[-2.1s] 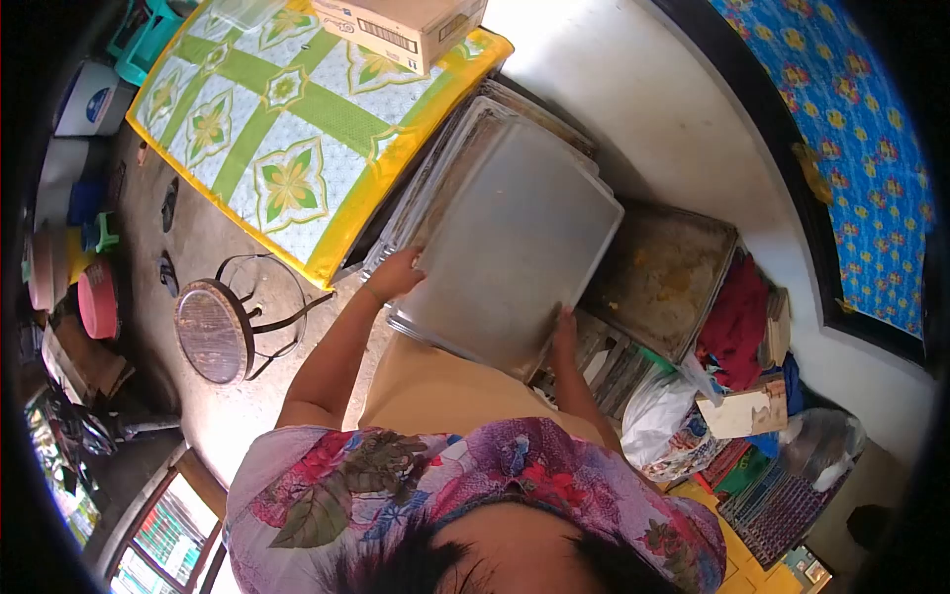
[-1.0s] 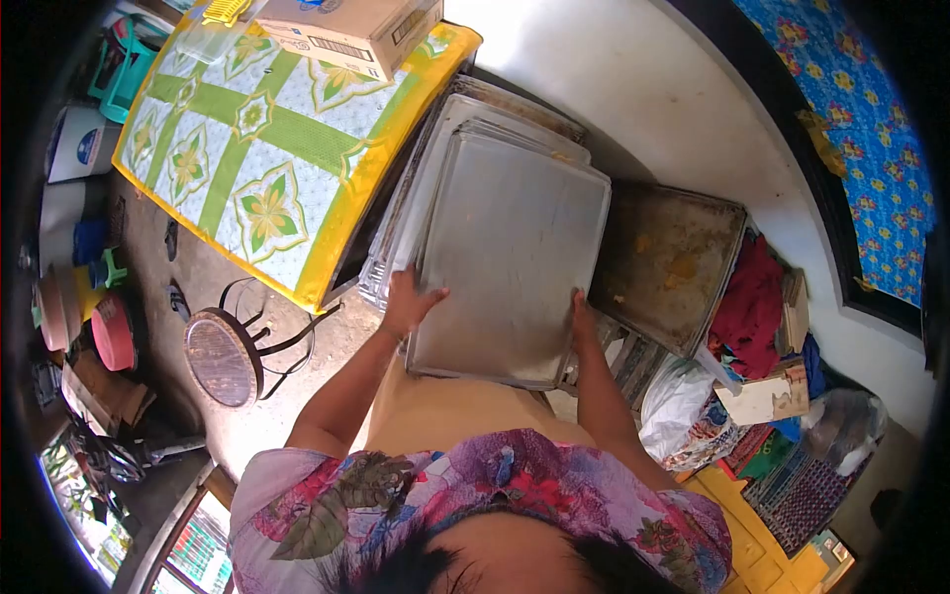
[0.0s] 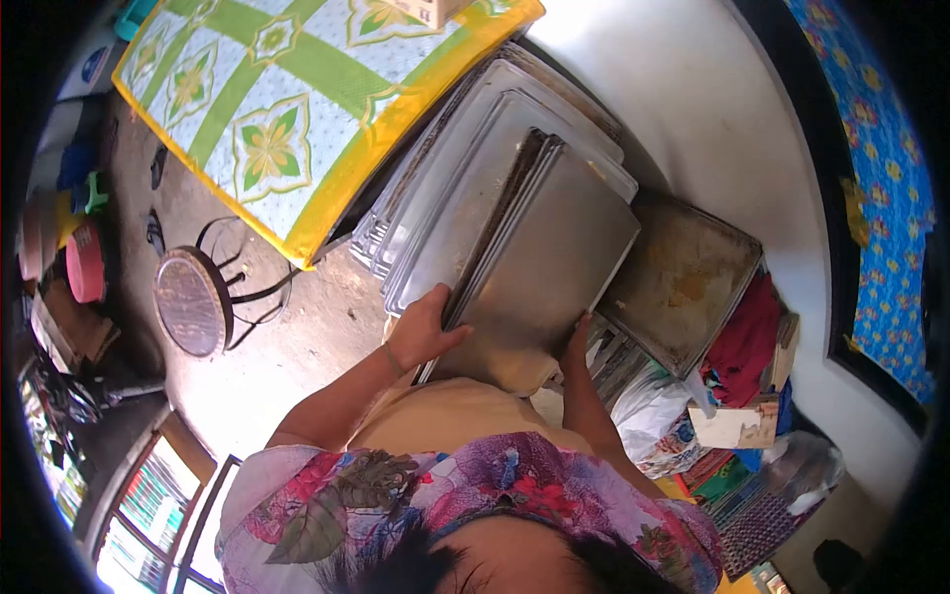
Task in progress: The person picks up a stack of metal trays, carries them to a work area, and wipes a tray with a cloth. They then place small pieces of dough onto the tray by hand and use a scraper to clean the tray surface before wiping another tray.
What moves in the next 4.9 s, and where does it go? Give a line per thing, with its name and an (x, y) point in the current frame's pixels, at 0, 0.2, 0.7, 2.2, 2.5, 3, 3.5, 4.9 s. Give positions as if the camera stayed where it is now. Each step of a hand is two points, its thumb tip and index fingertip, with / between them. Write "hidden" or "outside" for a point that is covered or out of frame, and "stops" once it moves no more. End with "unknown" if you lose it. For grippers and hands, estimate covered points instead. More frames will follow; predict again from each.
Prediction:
stack of metal baking trays: (534, 267) (533, 267) (528, 244) (533, 249) (543, 250) (536, 262) (566, 230) (657, 274)
left hand: (469, 330)/(445, 302) (469, 322)/(446, 294) (452, 226)/(425, 186) (508, 168)/(481, 145) (514, 183)/(503, 177) (536, 255)/(508, 219) (508, 366)/(488, 276) (613, 328)/(643, 262)
right hand: (590, 311)/(571, 303) (590, 313)/(569, 306) (588, 299)/(578, 304) (581, 292)/(568, 297) (584, 302)/(563, 304) (571, 317)/(548, 311) (589, 260)/(555, 234) unknown

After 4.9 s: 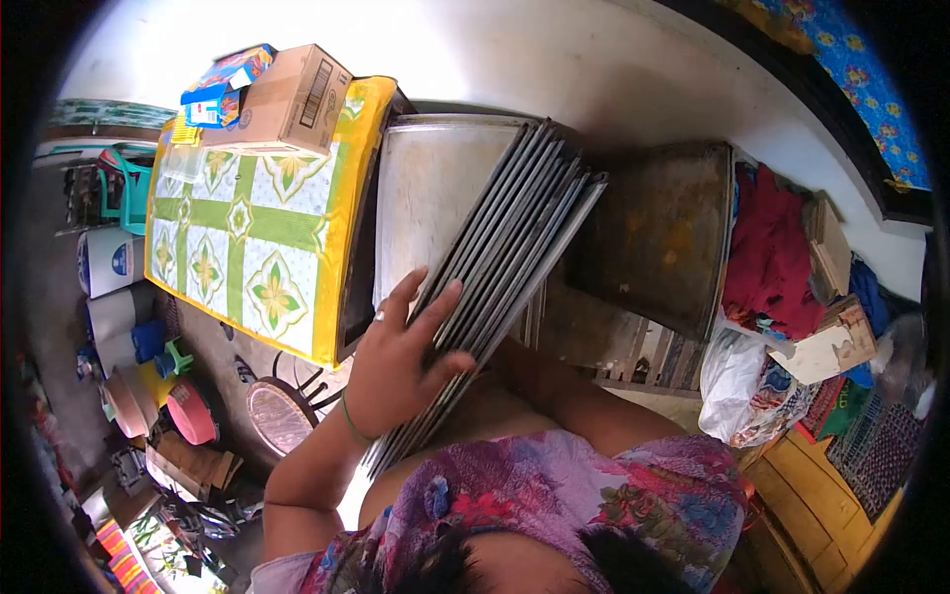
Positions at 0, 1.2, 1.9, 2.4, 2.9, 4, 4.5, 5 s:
stack of metal baking trays: (487, 282) (454, 326) (463, 334) (458, 330) (442, 328) (439, 319) (364, 278) (451, 270)
left hand: (460, 352)/(452, 284) (434, 337)/(399, 250) (418, 328)/(417, 269) (385, 298)/(410, 261) (401, 314)/(381, 254) (455, 402)/(428, 301) (315, 289)/(302, 218) (368, 292)/(373, 257)

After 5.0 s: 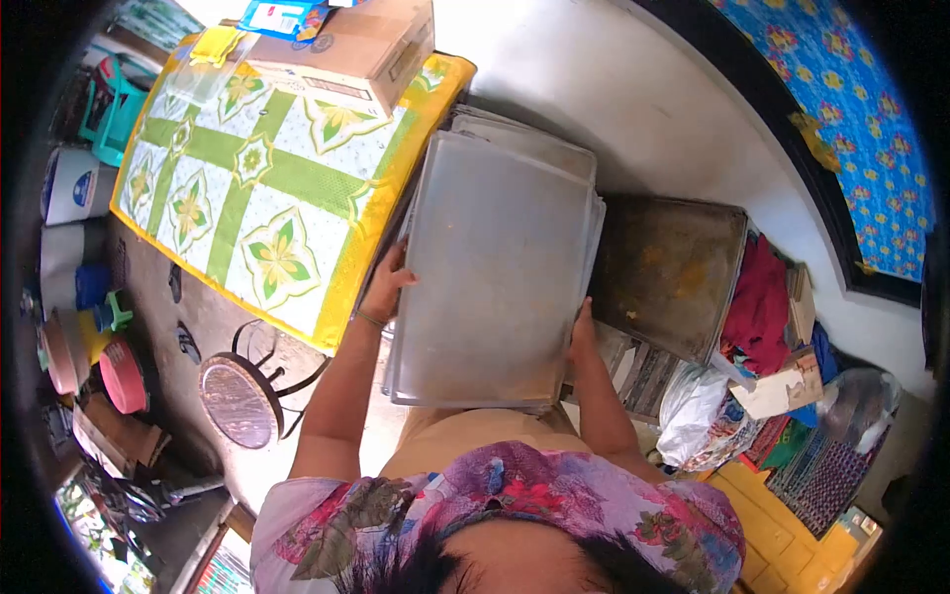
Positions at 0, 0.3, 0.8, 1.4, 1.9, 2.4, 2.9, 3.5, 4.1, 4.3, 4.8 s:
stack of metal baking trays: (493, 270) (504, 282) (501, 249) (503, 247) (508, 269) (512, 324) (512, 325) (512, 337) (566, 438) (604, 502) (632, 545)
left hand: (414, 276)/(414, 240) (435, 276)/(433, 263) (428, 247)/(415, 245) (416, 313)/(384, 321) (438, 353)/(428, 351) (450, 420)/(440, 409) (434, 357)/(422, 345) (433, 332)/(452, 332) (501, 443)/(506, 416) (556, 502)/(559, 467) (638, 528)/(629, 512)
right hand: (588, 296)/(565, 302) (599, 288)/(580, 288) (587, 271)/(584, 281) (592, 283)/(568, 283) (582, 294)/(566, 295) (582, 352)/(566, 353) (605, 296)/(572, 299) (602, 346)/(572, 336) (607, 482)/(596, 453) (620, 544)/(610, 516) (616, 584)/(611, 559)

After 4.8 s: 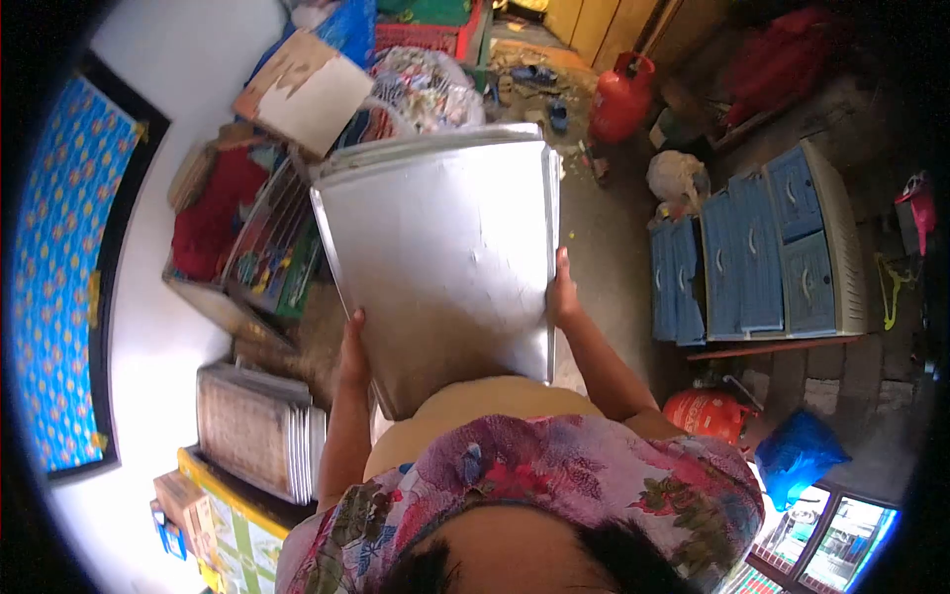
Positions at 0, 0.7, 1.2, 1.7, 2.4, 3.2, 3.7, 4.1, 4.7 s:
stack of metal baking trays: (445, 267) (578, 81) (590, 22) outside outside outside outside outside outside
left hand: (356, 315)/(377, 305) (510, 71)/(511, 91) (544, 5)/(542, 21) outside outside outside outside outside outside
right hand: (563, 247)/(534, 257) (659, 97)/(632, 112) (649, 40)/(630, 51) (636, 17)/(624, 26) outside outside outside outside outside

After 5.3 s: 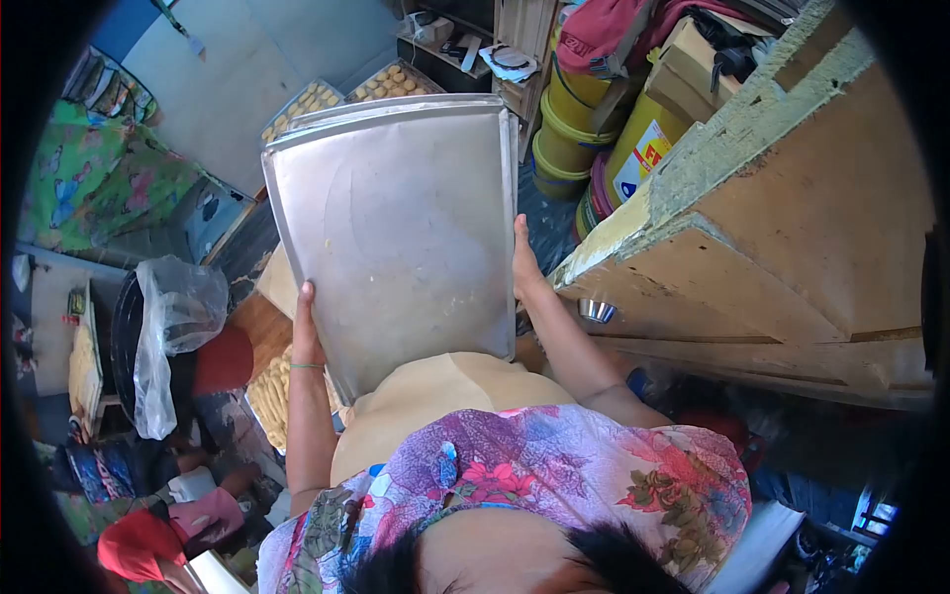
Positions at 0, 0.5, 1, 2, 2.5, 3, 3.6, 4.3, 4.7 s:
stack of metal baking trays: (401, 245) (381, 223) (325, 189) (233, 179) (256, 174) (273, 149) (276, 140) (265, 134) (235, 150)
left hand: (306, 283)/(332, 279) (288, 267)/(317, 258) (253, 218)/(284, 218) (201, 200)/(224, 205) (216, 183)/(239, 193) (222, 151)/(244, 161) (220, 138)/(242, 147) (217, 141)/(238, 152) (201, 160)/(215, 169)
right hand: (521, 219)/(485, 227) (499, 193)/(467, 201) (418, 168)/(405, 178) (256, 161)/(276, 175) (291, 167)/(303, 180) (328, 150)/(334, 157) (341, 154)/(339, 156) (314, 135)/(327, 144) (269, 136)/(281, 152)

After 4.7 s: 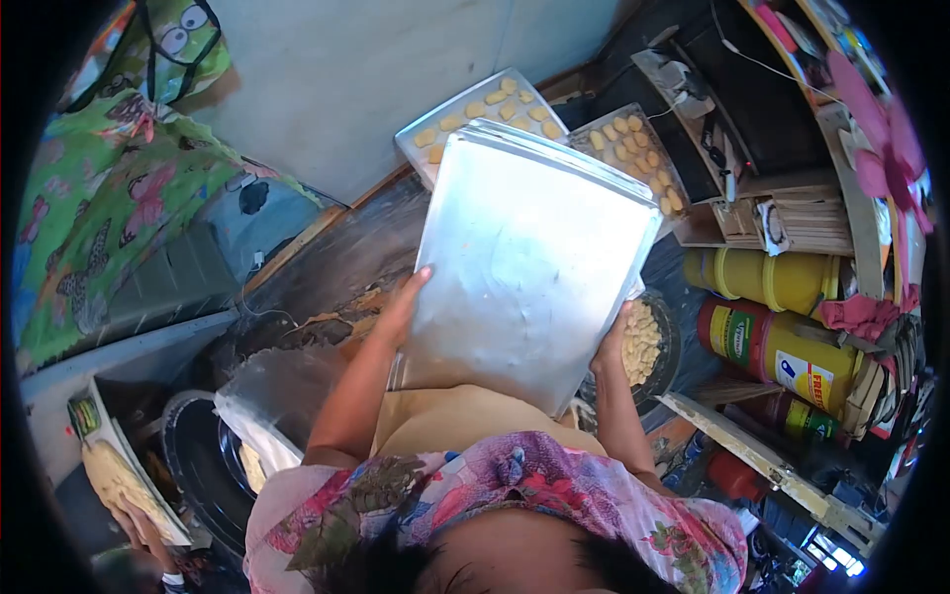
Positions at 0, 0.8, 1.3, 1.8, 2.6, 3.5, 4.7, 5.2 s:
stack of metal baking trays: (520, 270) (353, 260) (365, 271) (385, 262) (394, 239) (398, 227) stops
left hand: (426, 269)/(438, 272) (290, 239)/(304, 251) (324, 237)/(329, 250) (362, 217)/(358, 226) (372, 204)/(359, 209) (386, 313)/(389, 320) (495, 341)/(484, 338) (499, 347)/(501, 339)
right hand: (631, 302)/(596, 293) (425, 254)/(401, 259) (426, 274)/(405, 275) (440, 272)/(424, 272) (435, 259)/(423, 257) (419, 318)/(427, 314) (482, 346)/(479, 344) (493, 341)/(493, 336)

